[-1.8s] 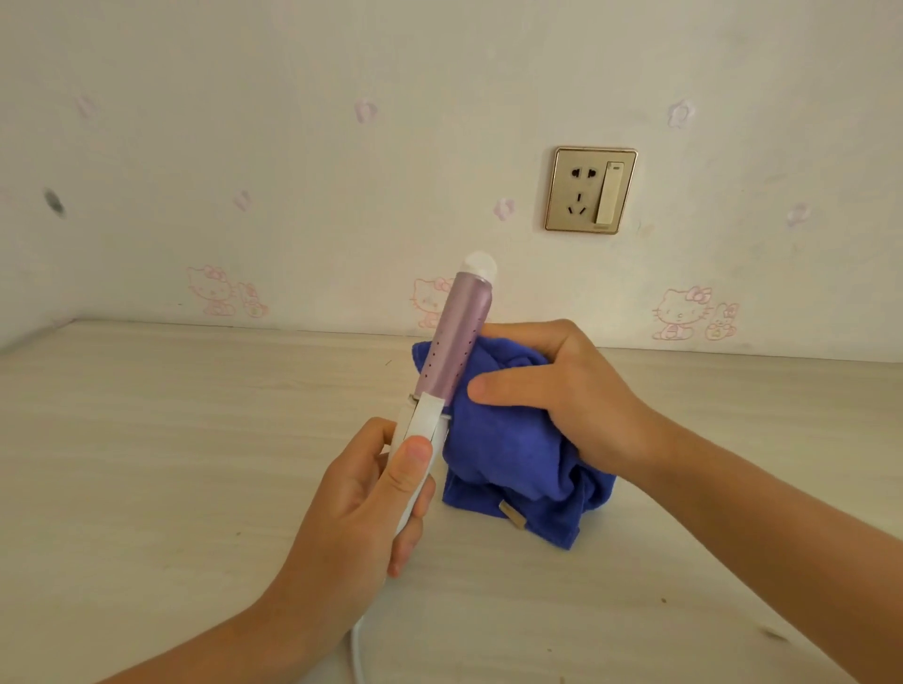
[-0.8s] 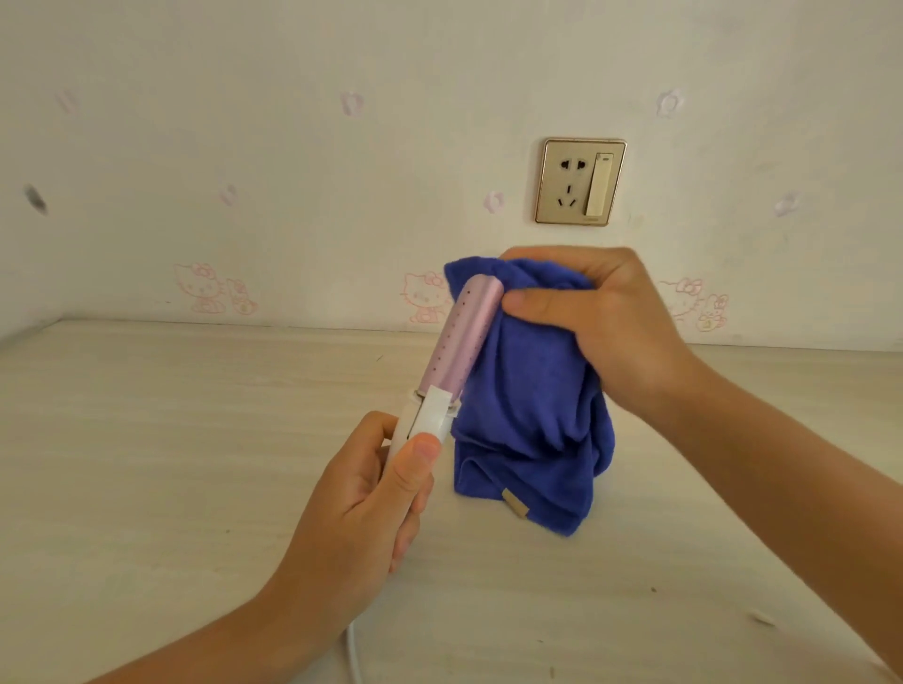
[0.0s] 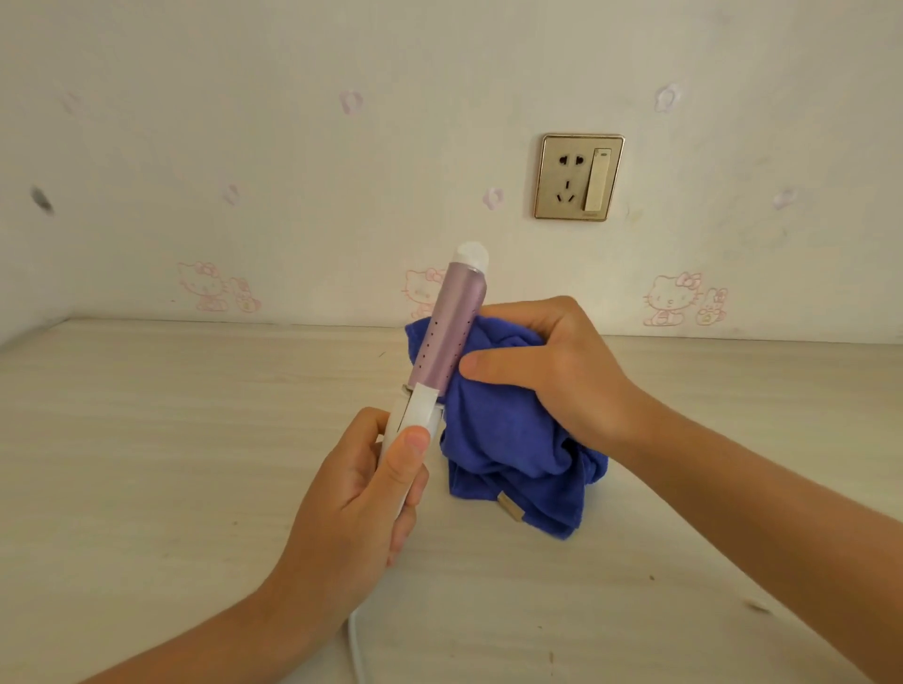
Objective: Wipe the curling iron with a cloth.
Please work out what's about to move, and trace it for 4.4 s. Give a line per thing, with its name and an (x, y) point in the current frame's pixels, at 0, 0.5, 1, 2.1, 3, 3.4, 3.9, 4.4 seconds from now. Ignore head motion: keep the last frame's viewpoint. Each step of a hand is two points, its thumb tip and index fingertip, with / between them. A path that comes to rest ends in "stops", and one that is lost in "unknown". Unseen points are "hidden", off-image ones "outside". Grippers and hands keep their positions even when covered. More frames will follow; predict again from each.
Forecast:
pink and white curling iron: (413, 427) (415, 428) (412, 428) (389, 387) (422, 416) (416, 415) (423, 430) (415, 438)
blue cloth: (511, 423) (510, 426) (507, 427) (531, 392) (547, 350) (523, 377) (525, 377) (516, 412)
left hand: (417, 428)/(419, 456) (416, 426)/(423, 453) (413, 432)/(420, 454) (369, 356)/(441, 398) (401, 394)/(436, 432) (401, 404)/(433, 416) (416, 420)/(442, 446) (403, 425)/(435, 439)
right hand: (469, 358)/(451, 341) (468, 360)/(449, 346) (469, 359)/(445, 331) (526, 292)/(516, 277) (581, 223)/(571, 219) (504, 288)/(491, 301) (513, 287)/(494, 280) (472, 344)/(461, 349)

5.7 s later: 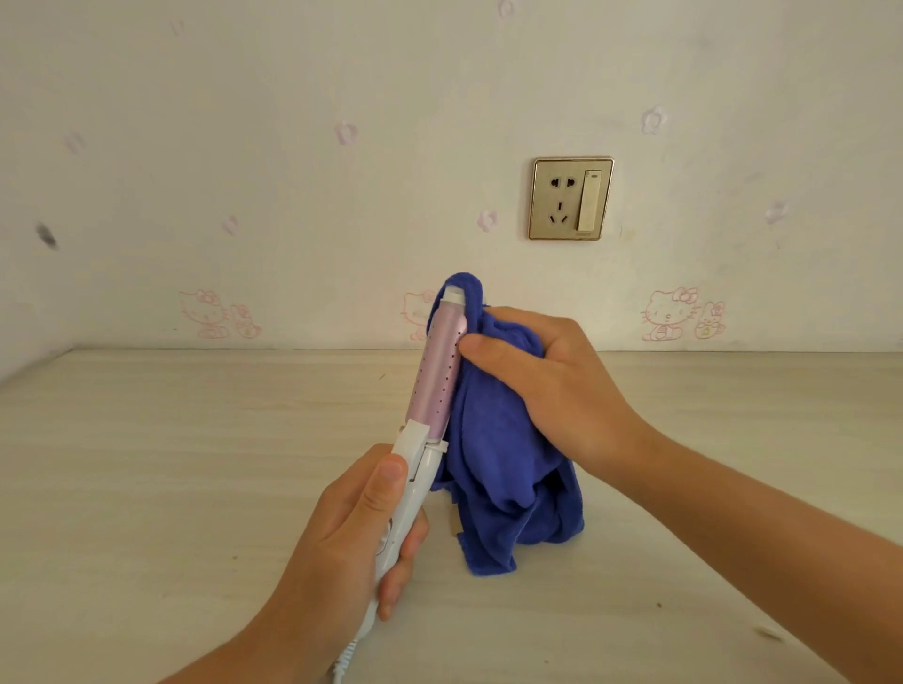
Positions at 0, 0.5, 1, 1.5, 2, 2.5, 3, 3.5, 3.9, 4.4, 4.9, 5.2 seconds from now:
blue cloth: (504, 434) (508, 430) (482, 474) (498, 462) (511, 435) (506, 447) (499, 465) (497, 476) (487, 481) (489, 481) (501, 467) (504, 476)
right hand: (470, 337)/(458, 349) (502, 317)/(480, 273) (447, 389)/(425, 384) (459, 379)/(428, 372) (483, 339)/(459, 320) (465, 363)/(443, 347) (452, 397)/(430, 381) (448, 412)/(427, 395) (434, 427)/(419, 413) (441, 419)/(418, 400) (452, 397)/(435, 378) (457, 413)/(436, 392)

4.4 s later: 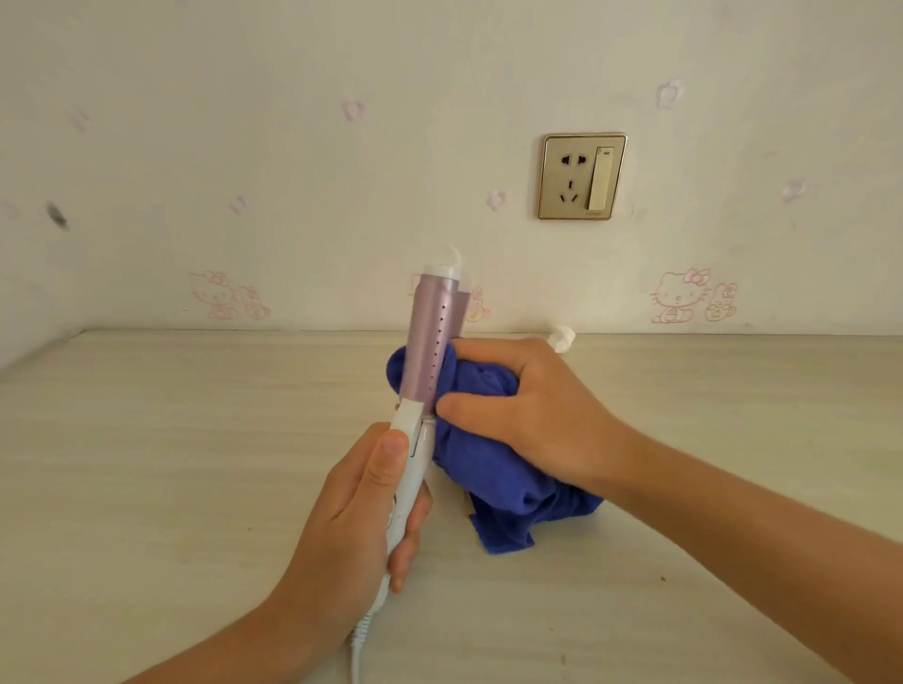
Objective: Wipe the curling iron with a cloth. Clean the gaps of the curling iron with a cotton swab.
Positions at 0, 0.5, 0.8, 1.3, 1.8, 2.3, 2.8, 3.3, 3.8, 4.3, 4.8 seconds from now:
pink and white curling iron: (409, 444) (417, 443) (421, 451) (409, 433) (396, 443) (485, 481) stops
blue cloth: (497, 456) (509, 442) (511, 450) (643, 345) (663, 392) (690, 389) stops
cotton swab: (785, 609) (785, 609) (785, 609) (785, 609) (785, 609) (785, 609) (703, 541) (624, 475) (555, 481) (589, 463) (556, 474)
left hand: (396, 432)/(435, 461) (404, 434)/(434, 468) (413, 431)/(431, 468) (441, 448)/(431, 414) (424, 465)/(404, 426) (655, 560)/(634, 518) (787, 581)/(766, 582) (626, 487)/(631, 498) (556, 494)/(531, 517) (604, 467)/(562, 500) (540, 480)/(488, 466)
right hand: (450, 396)/(426, 377) (461, 374)/(444, 355) (465, 390)/(445, 370) (656, 239)/(640, 204) (665, 391)/(650, 377) (860, 579)/(849, 572) (898, 657)/(897, 664) (714, 507)/(708, 515) (590, 495)/(646, 532) (626, 467)/(697, 514) (579, 490)/(565, 505)

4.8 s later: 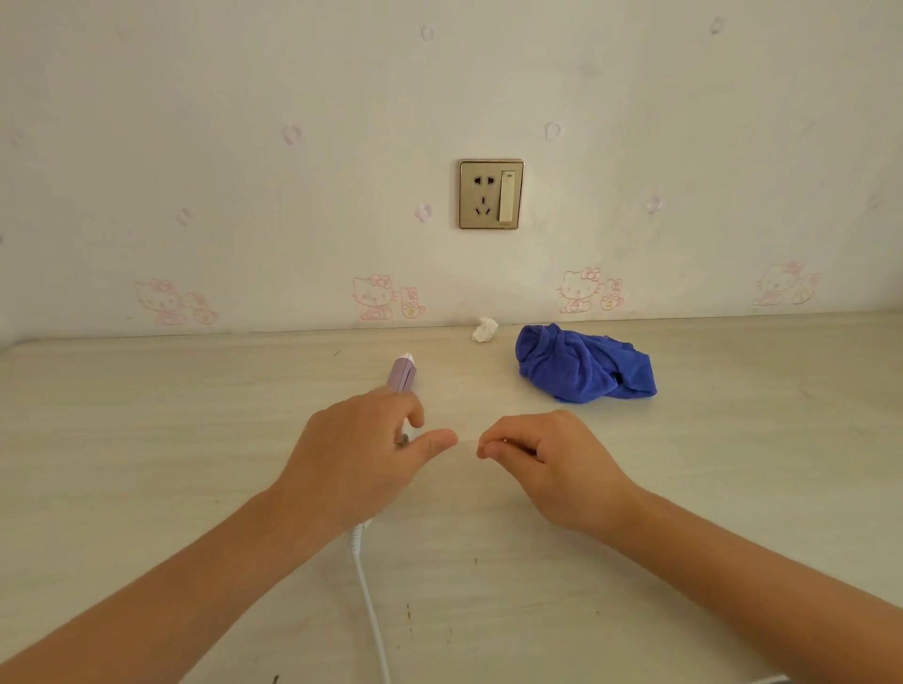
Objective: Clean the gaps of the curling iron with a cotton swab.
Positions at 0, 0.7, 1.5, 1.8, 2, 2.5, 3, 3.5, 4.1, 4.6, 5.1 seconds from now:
pink and white curling iron: (398, 386) (347, 422) (350, 428) (342, 437) (349, 440) (349, 447) (345, 447) (343, 448) (352, 445) (361, 451) (362, 453)
cotton swab: (483, 441) (435, 426) (401, 446) (391, 467) (392, 475) (393, 472) (385, 536) (384, 504) (385, 490) (401, 419) (389, 469)
left hand: (453, 432)/(418, 430) (362, 435)/(383, 411) (369, 393)/(399, 424) (370, 400)/(391, 422) (367, 401)/(397, 419) (358, 418)/(400, 421) (367, 398)/(398, 415) (352, 398)/(392, 413) (351, 408)/(387, 415) (365, 414)/(399, 419) (367, 414)/(394, 432)
right hand: (489, 442)/(479, 455) (442, 427)/(434, 426) (402, 442)/(394, 453) (395, 461)/(388, 469) (398, 465)/(389, 476) (395, 468)/(387, 476) (388, 522)/(377, 531) (389, 500)/(384, 511) (389, 484)/(387, 493) (404, 425)/(400, 433) (394, 460)/(390, 472)

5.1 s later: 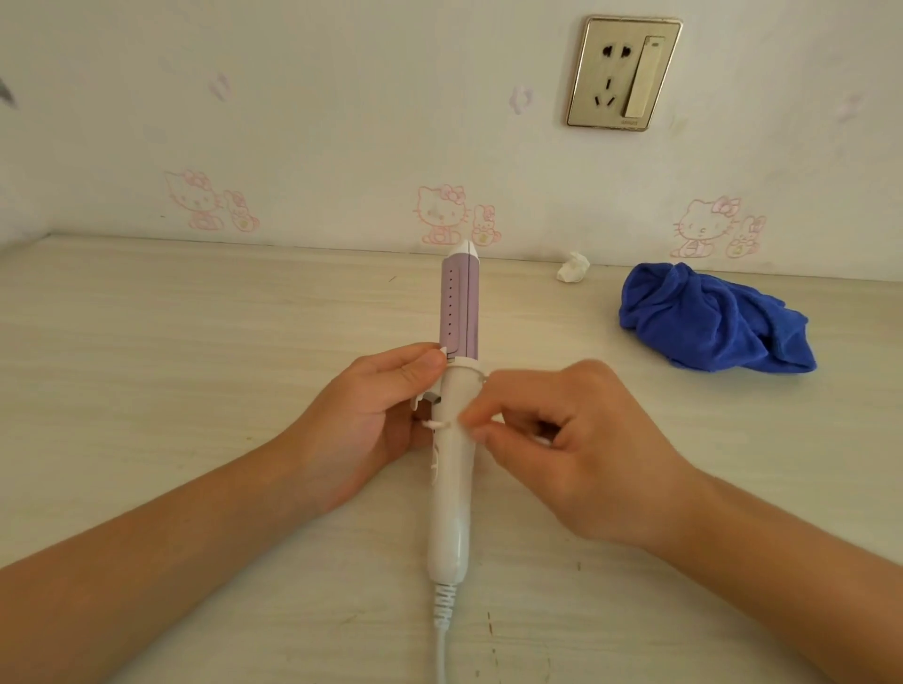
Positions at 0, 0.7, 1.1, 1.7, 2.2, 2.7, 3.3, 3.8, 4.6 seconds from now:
cotton swab: (460, 426) (465, 430) (476, 399) (476, 425) (464, 479) (465, 537) (471, 406) (467, 437) (478, 409)
left hand: (443, 353)/(471, 381) (437, 366)/(481, 371) (435, 366)/(478, 372) (434, 365)/(479, 370) (430, 348)/(477, 369) (431, 340)/(467, 367) (436, 339)/(473, 359) (438, 358)/(475, 362) (441, 361)/(478, 367)
right hand: (478, 418)/(474, 435) (487, 424)/(478, 437) (492, 398)/(484, 406) (490, 426)/(481, 434) (484, 476)/(484, 491) (483, 523)/(486, 540) (486, 412)/(484, 422) (485, 430)/(481, 445) (494, 402)/(490, 414)

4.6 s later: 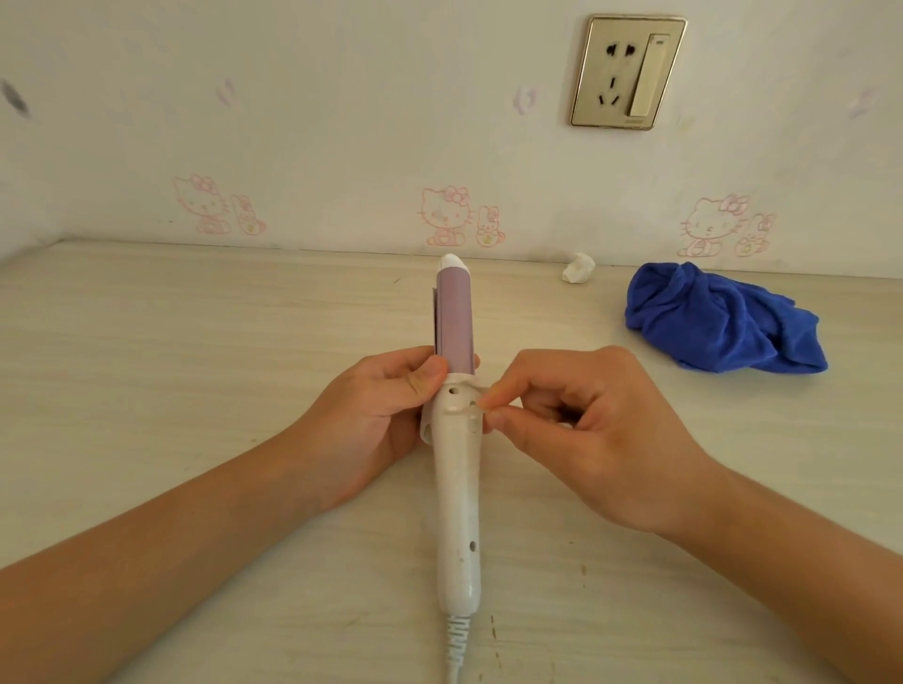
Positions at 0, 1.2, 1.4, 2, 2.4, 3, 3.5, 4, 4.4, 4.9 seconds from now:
pink and white curling iron: (457, 426) (451, 418) (452, 415) (453, 413) (460, 415) (455, 406) (459, 415) (462, 429) stops
cotton swab: (481, 410) (470, 516) (475, 542) (476, 492) (492, 541) (490, 493) (485, 463) (482, 466) (489, 469) (493, 440)
left hand: (444, 362)/(482, 368) (436, 361)/(472, 367) (435, 359)/(471, 365) (436, 357)/(471, 367) (448, 359)/(471, 370) (438, 342)/(467, 362) (445, 349)/(473, 355) (472, 376)/(477, 358) (469, 375)/(478, 362) (462, 365)/(476, 356)
right hand: (497, 403)/(493, 415) (490, 502)/(491, 516) (495, 525)/(494, 542) (498, 500)/(500, 515) (510, 525)/(513, 544) (507, 494)/(507, 508) (501, 461)/(503, 474) (499, 462)/(500, 473) (504, 469)/(507, 482) (507, 447)/(507, 458)

